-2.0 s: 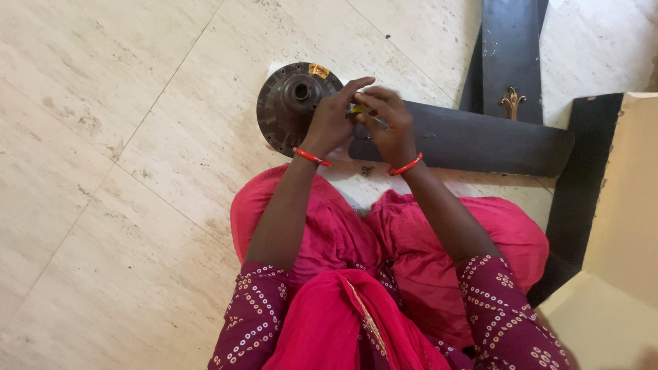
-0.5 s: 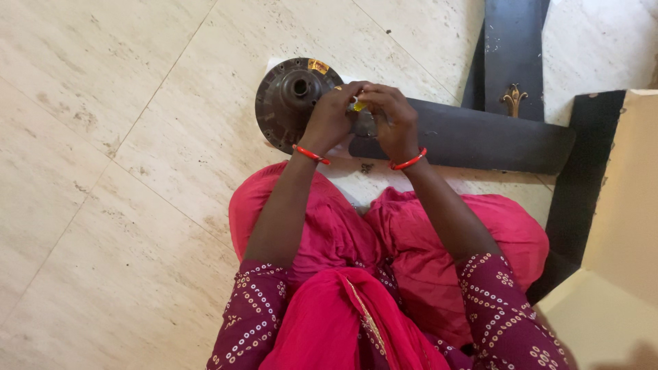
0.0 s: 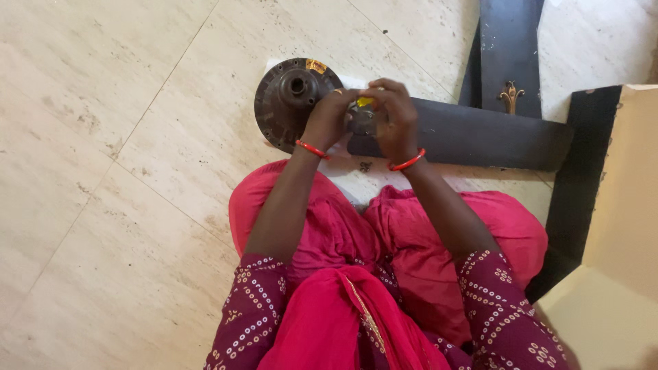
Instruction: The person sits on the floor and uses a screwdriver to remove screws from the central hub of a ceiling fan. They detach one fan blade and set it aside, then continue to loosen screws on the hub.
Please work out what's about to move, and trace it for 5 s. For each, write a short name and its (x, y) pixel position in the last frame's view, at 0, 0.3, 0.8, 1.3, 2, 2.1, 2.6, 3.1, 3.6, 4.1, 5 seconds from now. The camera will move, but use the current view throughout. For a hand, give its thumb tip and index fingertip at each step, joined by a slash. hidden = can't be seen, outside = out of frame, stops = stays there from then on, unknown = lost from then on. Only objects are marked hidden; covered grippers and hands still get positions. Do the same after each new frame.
yellow screwdriver: (364, 102) (397, 112) (469, 198) (454, 185) (448, 187) (458, 185) (466, 194) (502, 191) (543, 129) (523, 125) (486, 119)
black fan blade with gold bracket: (461, 135) (461, 135) (461, 135) (461, 135) (461, 135) (461, 135) (471, 128) (508, 47) (510, 25) (518, 46) (496, 58)
left hand: (350, 111)/(363, 97) (342, 108)/(346, 105) (347, 98)/(343, 94) (364, 157)/(367, 153) (355, 145)/(357, 139) (355, 142)/(353, 136) (378, 128)/(399, 105) (407, 115)/(409, 99) (481, 109)/(470, 93) (488, 122)/(483, 112) (294, 115)/(264, 116)
right hand: (376, 100)/(366, 92) (414, 108)/(406, 103) (490, 198)/(497, 190) (475, 181)/(482, 174) (466, 180)/(470, 170) (477, 181)/(486, 169) (488, 171)/(487, 163) (522, 160)/(524, 147) (527, 124)/(537, 112) (535, 124)/(551, 107) (481, 120)/(495, 107)

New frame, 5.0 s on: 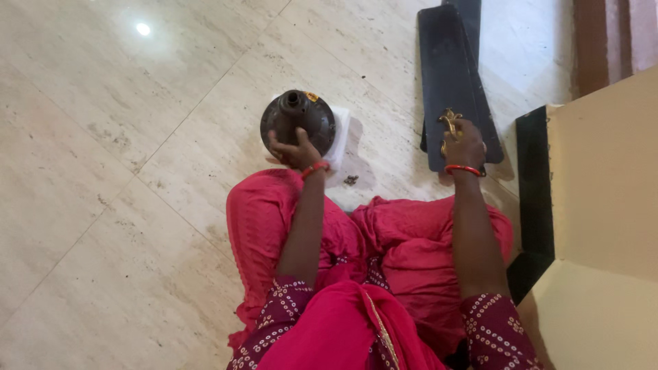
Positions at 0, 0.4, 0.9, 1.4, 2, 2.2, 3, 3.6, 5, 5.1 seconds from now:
yellow screwdriver: (450, 134) (403, 145) (394, 148) (398, 148) (404, 140) (402, 141) (399, 145) (399, 148) (398, 155) (399, 159)
round dark brown fan hub: (297, 124) (297, 121) (303, 119) (304, 120) (302, 110) (301, 111) (303, 110) (304, 112) (312, 110) (312, 110)
left hand: (298, 134)/(274, 136) (276, 120)/(263, 145) (283, 107)/(261, 123) (281, 93)/(267, 95) (352, 124)/(357, 101) (341, 133)/(339, 107) (336, 124)/(335, 115) (335, 126)/(336, 125) (277, 280)/(276, 266) (244, 270)/(243, 262)
right hand: (447, 135)/(456, 124) (393, 145)/(393, 136) (387, 149)/(387, 142) (389, 148)/(390, 143) (396, 141)/(398, 135) (394, 142)/(395, 136) (392, 148)/(392, 142) (393, 152)/(393, 145) (392, 161)/(392, 154) (393, 162)/(393, 155)

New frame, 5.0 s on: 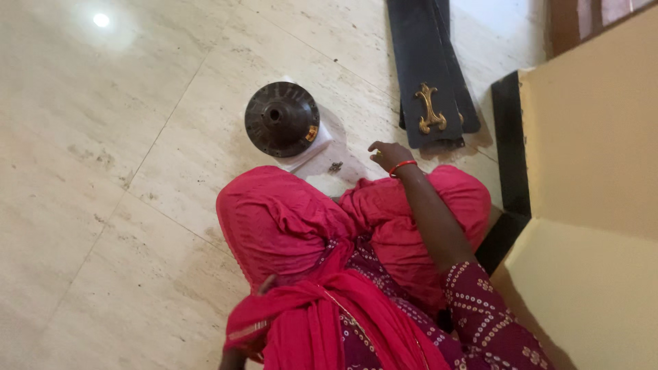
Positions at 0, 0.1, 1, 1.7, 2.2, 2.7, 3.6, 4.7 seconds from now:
yellow screwdriver: (377, 152) (379, 155) hidden hidden hidden (419, 119) (419, 123) (401, 153)
black fan blade with gold bracket: (423, 64) (423, 64) (423, 64) (431, 82) (428, 78) (416, 64) (369, 82) (420, 102)
left hand: (268, 292)/(266, 278) (234, 285)/(232, 277) (103, 287)/(110, 277) outside (351, 268)/(362, 257) (380, 179)/(368, 150) (340, 166)/(334, 144) (323, 155)/(306, 149)
right hand: (372, 158)/(371, 151) (373, 160)/(372, 153) (375, 156)/(378, 143) (467, 133)/(476, 133) (456, 123)/(462, 129) (409, 116)/(419, 112) (409, 111)/(416, 103) (400, 126)/(409, 125)

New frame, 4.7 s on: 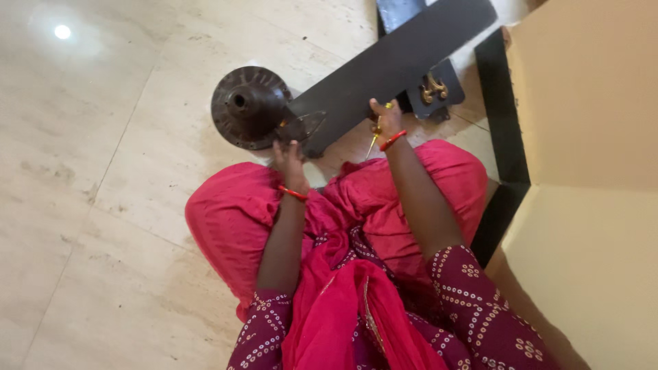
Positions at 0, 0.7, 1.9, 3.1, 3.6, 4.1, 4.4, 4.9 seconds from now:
yellow screwdriver: (377, 128) (374, 135) (375, 141) (366, 155) (339, 150) (341, 144) (353, 133) (311, 101)
black fan blade with gold bracket: (389, 70) (390, 75) (407, 93) (391, 100) (391, 98) (390, 98) (394, 103) (397, 99)
left hand: (295, 144)/(277, 139) (253, 144)/(250, 144) (305, 150)/(284, 120) (316, 158)/(300, 127) (318, 156)/(305, 130) (316, 150)/(302, 120) (313, 147)/(296, 111) (310, 142)/(295, 113)
right hand: (372, 99)/(382, 97) (369, 104)/(379, 106) (376, 112)/(389, 115) (368, 122)/(370, 131) (334, 147)/(328, 143) (335, 143)/(337, 141) (337, 131)/(338, 129) (301, 101)/(298, 93)

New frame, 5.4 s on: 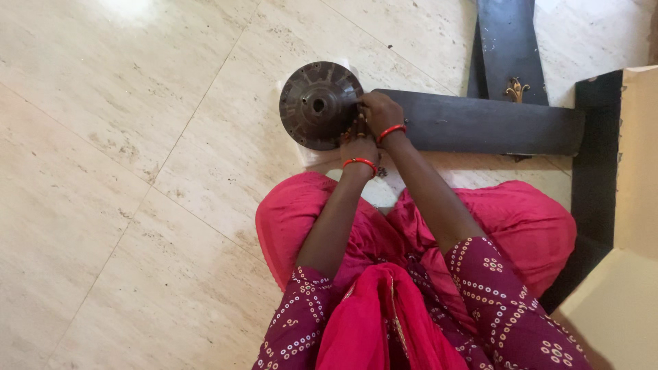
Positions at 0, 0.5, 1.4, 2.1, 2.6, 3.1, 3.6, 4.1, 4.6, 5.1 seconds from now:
yellow screwdriver: hidden hidden hidden hidden (399, 133) (386, 139) (404, 138) (422, 141) (441, 144) (463, 148)
black fan blade with gold bracket: (474, 124) (465, 128) (478, 130) (475, 133) (473, 132) (471, 132) (469, 127) (469, 134) (482, 142) (479, 130)
left hand: (376, 150)/(365, 118) (366, 132)/(360, 119) (376, 137)/(363, 122) (377, 141)/(369, 126) (375, 140)/(366, 126) (375, 138)/(371, 131) (374, 146)/(370, 135) (374, 146)/(372, 135) (380, 137)/(378, 121) (383, 153)/(382, 124)
right hand: (362, 108)/(359, 102) (360, 112)/(359, 111) (361, 112)/(363, 110) (354, 104)/(361, 104) (380, 92)/(379, 99) (347, 99)/(352, 112) (371, 92)/(372, 102) (434, 105)/(444, 109) (440, 127)/(448, 133) (448, 143)/(447, 141)

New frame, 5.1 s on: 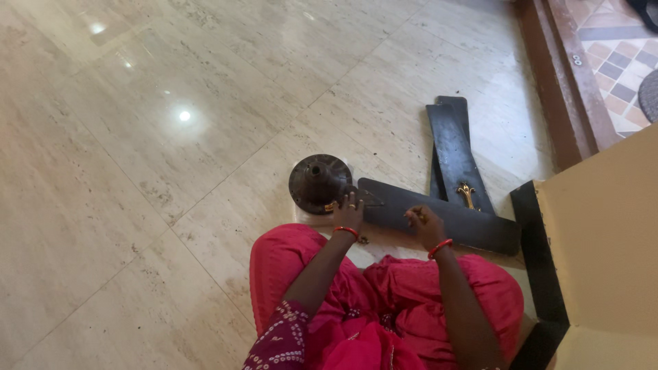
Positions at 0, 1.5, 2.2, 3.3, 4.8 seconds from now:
yellow screwdriver: (421, 218) (352, 194) hidden (369, 206) (349, 175)
black fan blade with gold bracket: (439, 218) (425, 221) (426, 218) stops
left hand: (361, 223)/(361, 201) (349, 217)/(350, 212) (354, 217)/(348, 208) (342, 211)/(354, 206) (339, 205)/(346, 208)
right hand: (409, 213)/(409, 212) (347, 193)/(347, 190) (345, 191)/(344, 189) (342, 191)/(342, 193) (342, 177)/(349, 171)

